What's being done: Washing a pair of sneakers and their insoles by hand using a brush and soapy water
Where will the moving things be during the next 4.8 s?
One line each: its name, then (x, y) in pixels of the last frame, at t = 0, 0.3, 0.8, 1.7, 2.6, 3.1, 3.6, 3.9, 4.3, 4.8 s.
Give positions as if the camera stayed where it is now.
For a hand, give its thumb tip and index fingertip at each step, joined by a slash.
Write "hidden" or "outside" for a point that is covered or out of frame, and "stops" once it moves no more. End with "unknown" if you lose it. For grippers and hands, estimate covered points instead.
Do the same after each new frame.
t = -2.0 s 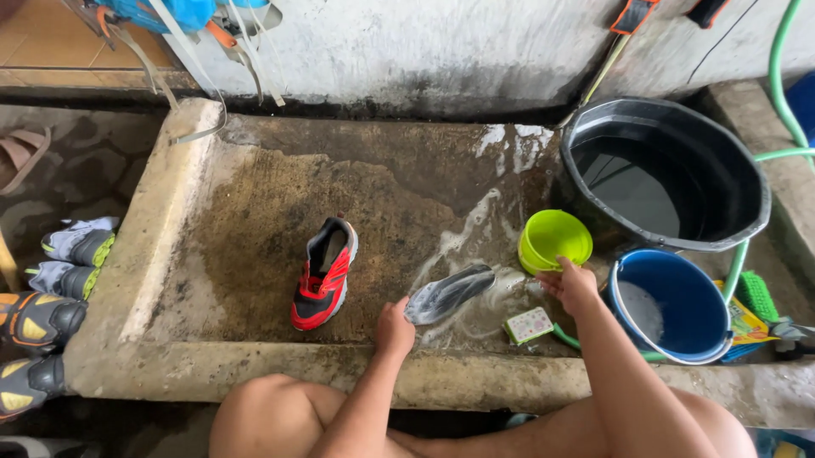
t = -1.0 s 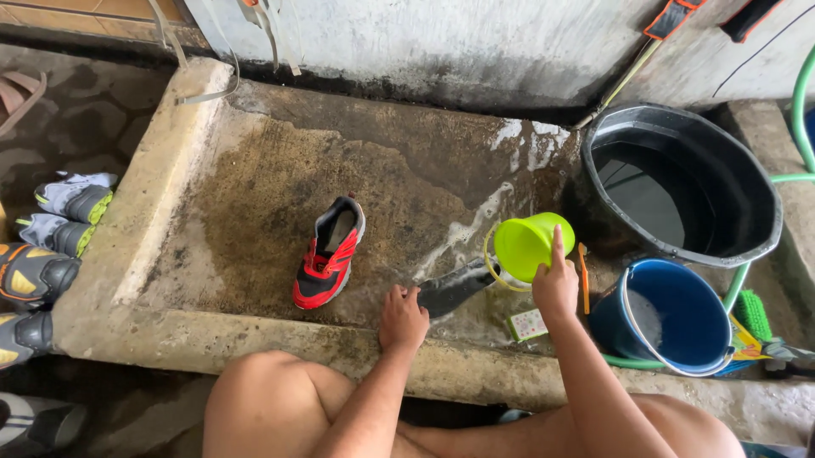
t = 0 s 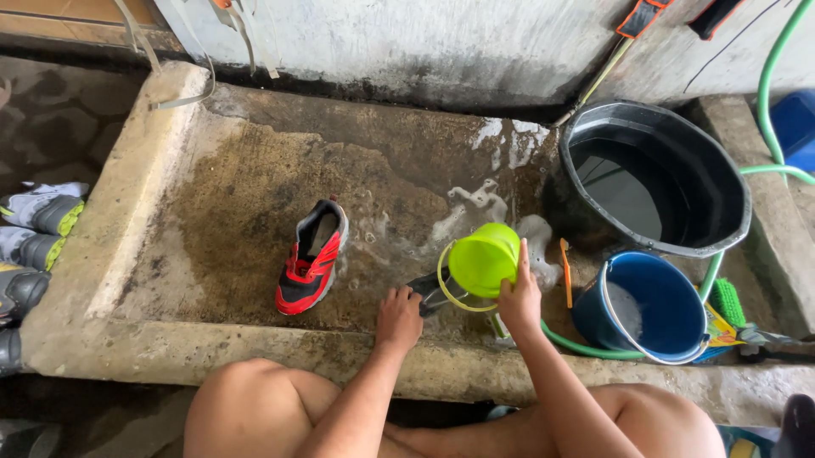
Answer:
small lime-green bucket: (484, 261) (495, 247) (473, 233) (623, 209) (641, 164) (514, 260) (518, 266) (520, 272) (523, 274) (528, 277)
left hand: (414, 313)/(417, 301) (419, 289)/(421, 283) (425, 322)/(426, 296) (420, 329)/(422, 311) (424, 326)/(423, 310) (427, 324)/(422, 308) stops
right hand: (506, 280)/(524, 240) (513, 273)/(534, 231) (494, 272)/(491, 230) (630, 226)/(651, 190) (659, 192)/(650, 189) (545, 252)/(545, 260) (552, 264)/(549, 267) (540, 262)/(548, 256) (513, 273)/(512, 277) (508, 280)/(508, 278)

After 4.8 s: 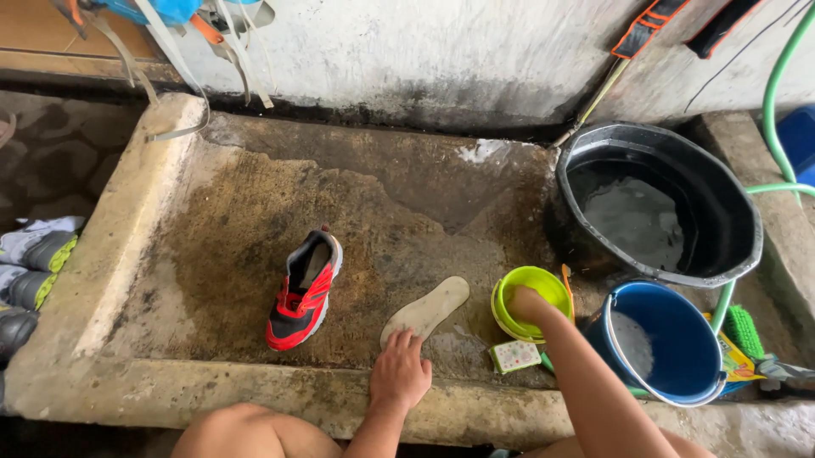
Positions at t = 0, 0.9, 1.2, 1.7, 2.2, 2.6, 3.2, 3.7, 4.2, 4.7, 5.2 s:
small lime-green bucket: (531, 302) (534, 304) (539, 310) (535, 313) (537, 316) (540, 316) (543, 321) (538, 316) (533, 307) stops
left hand: (428, 358)/(419, 336) (426, 357)/(419, 335) (425, 356)/(419, 335) (423, 357)/(418, 336) (427, 354)/(421, 334) (427, 355)/(421, 334) (428, 355)/(421, 335) (428, 355)/(422, 335) (429, 354)/(422, 333) (428, 358)/(420, 333) (416, 335)/(414, 327)
right hand: (511, 305)/(511, 303) (519, 312)/(516, 318) (522, 313)/(514, 307) (519, 313)/(518, 320) (507, 323)/(513, 320) (518, 324)/(512, 316) (515, 324)/(517, 326) (522, 320)/(516, 315) (520, 290)/(518, 289) (487, 286)/(479, 288) (522, 323)/(539, 330)

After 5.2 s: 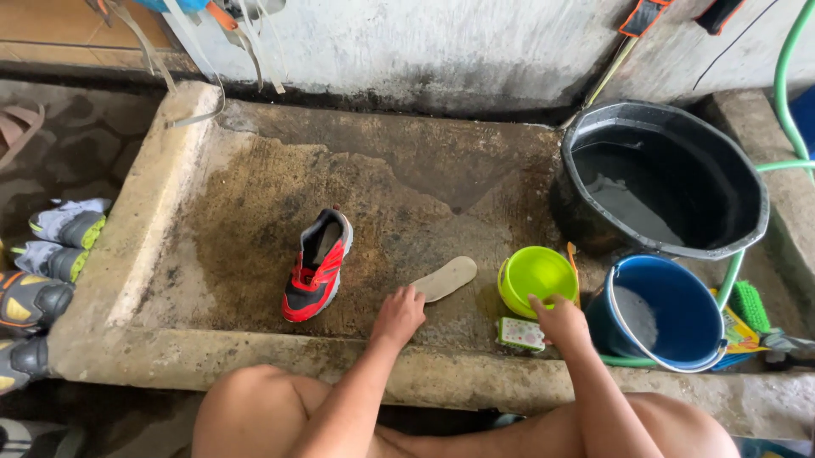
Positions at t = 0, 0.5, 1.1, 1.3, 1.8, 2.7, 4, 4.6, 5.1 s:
small lime-green bucket: (537, 281) (487, 283) (472, 285) (488, 279) (512, 278) (532, 277) stops
black and beige insole: (441, 281) (436, 277) (437, 271) (439, 272) (427, 292) (429, 286) (422, 288) (411, 293) (422, 290)
left hand: (420, 312)/(418, 304) (424, 306)/(416, 270) (436, 313)/(432, 282) (443, 307)/(437, 275) (428, 311)/(427, 306) (416, 302)/(412, 288) (424, 274)/(417, 257) (401, 263)/(413, 283) (406, 249)/(415, 272)
right hand: (523, 299)/(540, 306) (508, 294)/(508, 273) (499, 285)/(494, 273) (508, 281)/(506, 268) (523, 279)/(521, 262) (541, 288)/(546, 271) (427, 257)/(439, 278) (404, 261)/(409, 282) (416, 264)/(420, 261)

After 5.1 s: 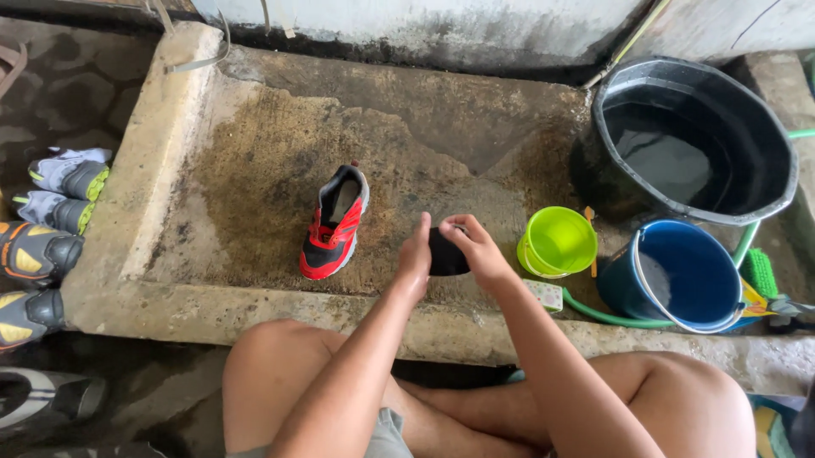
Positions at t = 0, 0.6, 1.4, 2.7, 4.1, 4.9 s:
small lime-green bucket: (556, 243) (556, 243) (556, 243) (556, 243) (487, 219) (530, 249)
black and beige insole: (447, 252) (458, 248) (444, 245) (430, 248) (448, 259) (437, 250)
left hand: (435, 209)/(439, 234) (469, 247)/(445, 216) (448, 247)/(436, 251) (435, 246)/(423, 247) (445, 247)/(440, 247) (437, 251)/(431, 243)
right hand: (442, 225)/(444, 223) (462, 282)/(472, 229) (542, 227)/(511, 222) (665, 347)/(655, 311) (515, 232)/(498, 195) (562, 252)/(574, 248)

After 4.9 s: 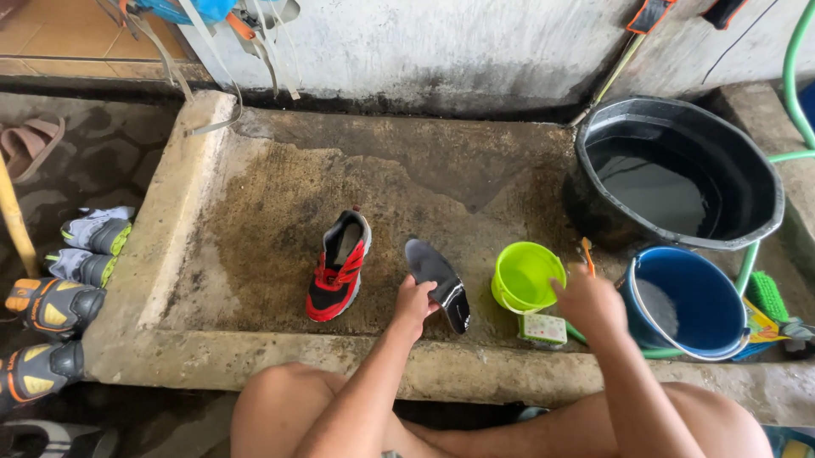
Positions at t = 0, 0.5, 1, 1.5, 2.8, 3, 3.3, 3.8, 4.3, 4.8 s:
black and beige insole: (438, 282) (435, 275) (434, 276) (452, 278) (429, 320) (438, 345) (436, 320) (429, 287) (421, 301) (457, 283)
left hand: (438, 283)/(432, 276) (434, 276)/(429, 271) (434, 276)/(429, 272) (455, 283)/(445, 275) (390, 249)/(398, 279) (400, 245)/(403, 277) (402, 243)/(404, 278) (398, 240)/(404, 264) (397, 247)/(393, 273) (466, 277)/(454, 276)

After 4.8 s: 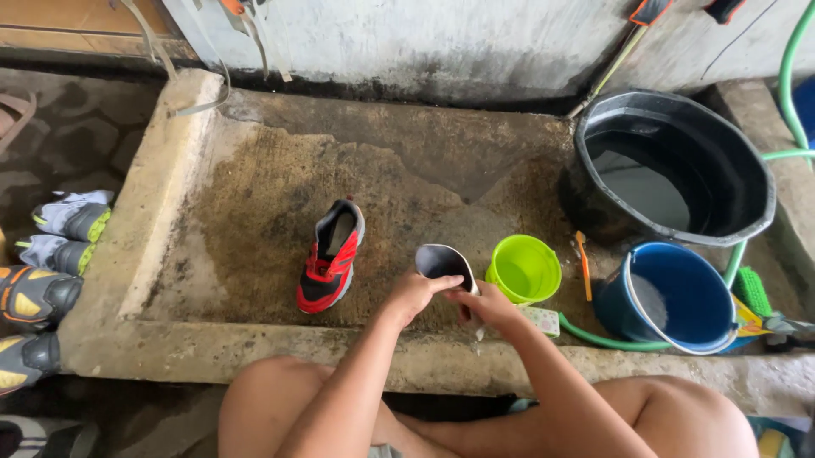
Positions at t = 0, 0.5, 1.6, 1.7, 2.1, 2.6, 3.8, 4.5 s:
small lime-green bucket: (523, 270) (525, 270) (451, 224) (465, 223) (606, 179) (677, 182) (483, 252) (508, 270)
black and beige insole: (452, 274) (430, 269) (429, 285) (426, 281) (420, 276) stops
left hand: (462, 268)/(449, 267) (429, 253)/(428, 261) (445, 284)/(435, 264) (441, 293)/(433, 276) (426, 307)/(416, 268) (430, 326)/(427, 286) (419, 312)/(427, 284) (426, 301)/(427, 285)
right hand: (446, 293)/(457, 304) (540, 288)/(550, 281) (483, 250)/(462, 218) (497, 249)/(481, 213) (630, 210)/(660, 168) (691, 196)/(707, 161) (507, 236)/(509, 228) (531, 270)/(540, 256)

